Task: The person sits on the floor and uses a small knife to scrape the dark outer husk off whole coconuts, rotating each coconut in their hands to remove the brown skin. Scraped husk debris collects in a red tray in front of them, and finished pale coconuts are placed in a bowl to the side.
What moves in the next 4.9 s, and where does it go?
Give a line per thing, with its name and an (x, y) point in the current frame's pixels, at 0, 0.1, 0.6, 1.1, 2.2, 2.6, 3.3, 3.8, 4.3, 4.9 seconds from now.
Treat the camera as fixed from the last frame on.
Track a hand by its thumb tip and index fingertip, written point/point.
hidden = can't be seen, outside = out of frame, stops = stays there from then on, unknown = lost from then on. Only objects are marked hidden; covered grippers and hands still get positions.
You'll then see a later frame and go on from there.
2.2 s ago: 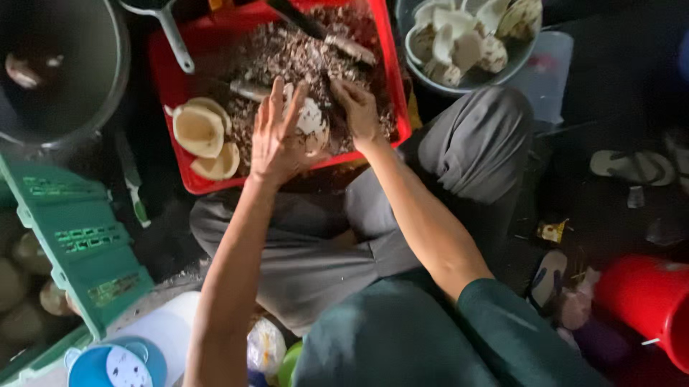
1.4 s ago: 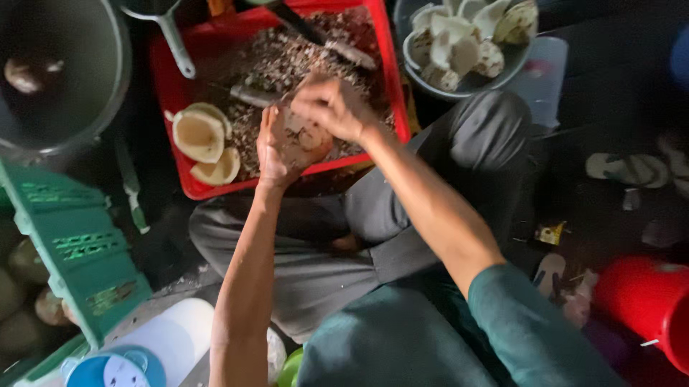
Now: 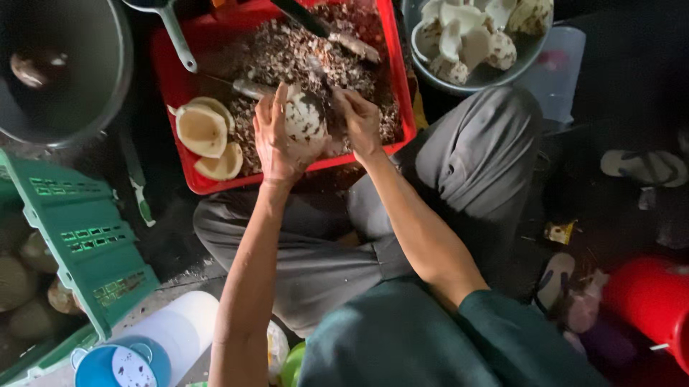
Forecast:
small dark-handled knife: (324, 82) (318, 95) (286, 82) (303, 74) hidden hidden hidden (333, 54) (325, 58) (270, 104)
left hand: (327, 140)/(283, 84) (326, 138)/(276, 84) (319, 135)/(279, 88) (321, 133)/(279, 93) (323, 127)/(283, 86) (336, 133)/(290, 86) (326, 120)/(281, 77) (327, 134)/(275, 68) (317, 121)/(267, 77) (318, 123)/(273, 83)
right hand: (337, 95)/(330, 88) (328, 102)/(323, 98) (299, 91)/(297, 90) (319, 94)/(318, 86) (311, 100)/(313, 93) (322, 83)/(320, 77) (312, 92)/(314, 90) (348, 70)/(343, 62) (339, 68)/(334, 67) (299, 113)/(297, 104)

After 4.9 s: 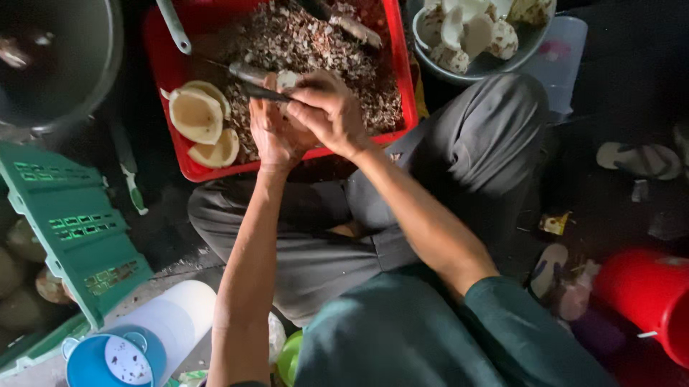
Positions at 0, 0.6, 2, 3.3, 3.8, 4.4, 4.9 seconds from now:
peeled white speckled coconut: (293, 105) (296, 102) (301, 110) (307, 100) (307, 103) (313, 97) (315, 100)
small dark-handled knife: (269, 94) (314, 59) hidden (321, 57) (318, 57) (315, 57) (303, 45)
left hand: (318, 114)/(273, 72) (329, 144)/(253, 62) (316, 127)/(283, 85) (331, 114)/(287, 76) (338, 106)/(291, 78) (336, 104)/(290, 76) (338, 111)/(294, 73)
right hand: (299, 104)/(297, 94) (334, 83)/(320, 78) (328, 94)/(325, 84) (342, 80)/(336, 69) (294, 77)/(295, 75) (326, 62)/(326, 55) (317, 67)/(317, 62)

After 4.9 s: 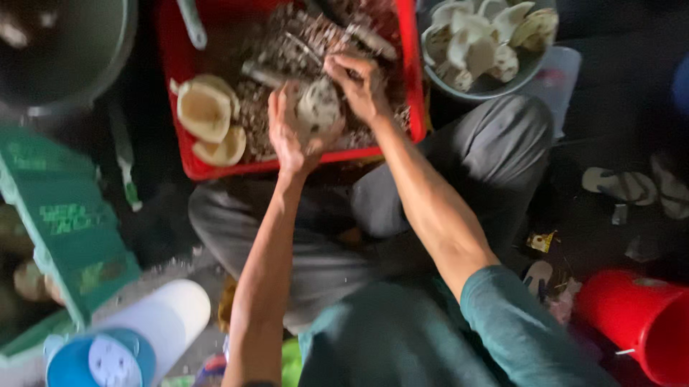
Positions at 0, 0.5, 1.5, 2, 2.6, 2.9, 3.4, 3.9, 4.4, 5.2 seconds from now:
peeled white speckled coconut: (319, 106) (320, 102) (317, 95) (317, 96) (314, 83) (315, 85) (313, 79) (313, 80) (325, 77) (322, 80)
small dark-handled knife: (310, 53) (317, 54) (331, 57) (327, 58) (309, 57) (300, 56) hidden hidden hidden hidden
left hand: (341, 119)/(301, 79) (343, 131)/(296, 69) (345, 123)/(281, 62) (337, 110)/(294, 63) (336, 91)/(286, 53) (338, 91)/(305, 65) (326, 102)/(275, 47) (329, 115)/(287, 51) (329, 115)/(291, 52) (320, 81)/(284, 61)
right hand: (323, 75)/(323, 70) (343, 74)/(343, 73) (348, 72)/(344, 67) (331, 76)/(331, 69) (340, 62)/(336, 60) (322, 66)/(320, 61) (327, 52)/(329, 53) (315, 91)/(328, 60) (316, 91)/(338, 57) (353, 79)/(372, 53)

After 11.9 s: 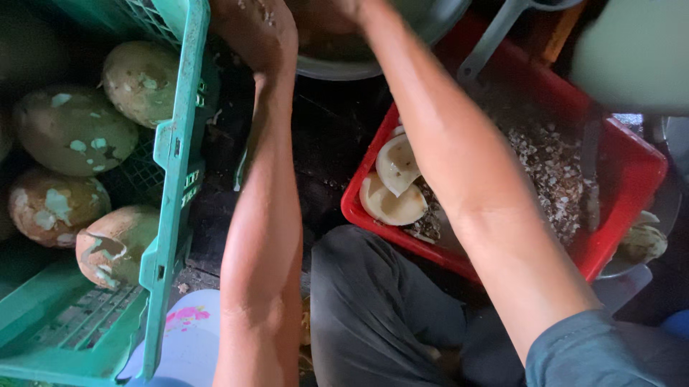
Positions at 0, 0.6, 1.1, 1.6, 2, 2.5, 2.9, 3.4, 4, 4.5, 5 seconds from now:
peeled white speckled coconut: hidden hidden (488, 78) (574, 226) (564, 243) outside hidden hidden hidden hidden hidden
wet brown coconut: hidden hidden hidden (404, 12) (404, 12) (404, 12) outside outside (535, 258) (532, 248) (518, 236)

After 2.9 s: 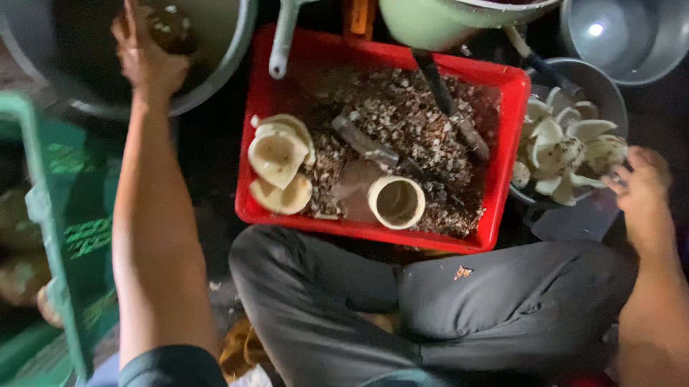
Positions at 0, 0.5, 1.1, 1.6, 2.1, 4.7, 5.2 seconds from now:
wet brown coconut: (168, 32) (170, 35) (379, 192) (376, 185) (367, 179) stops
cracked tan coconut: (52, 303) (52, 303) (52, 303) (52, 303) (52, 303) (60, 271) hidden
left hand: (188, 54)/outside (199, 28)/outside (384, 213)/(376, 158) (384, 205)/(362, 151) outside (78, 210)/(68, 205) unknown
right hand: (629, 143)/(631, 138) (496, 178)/(491, 148) (406, 170)/(402, 156) (400, 173)/(394, 161) (410, 176)/(406, 164) (438, 150)/(437, 149) (447, 151)/(443, 151)

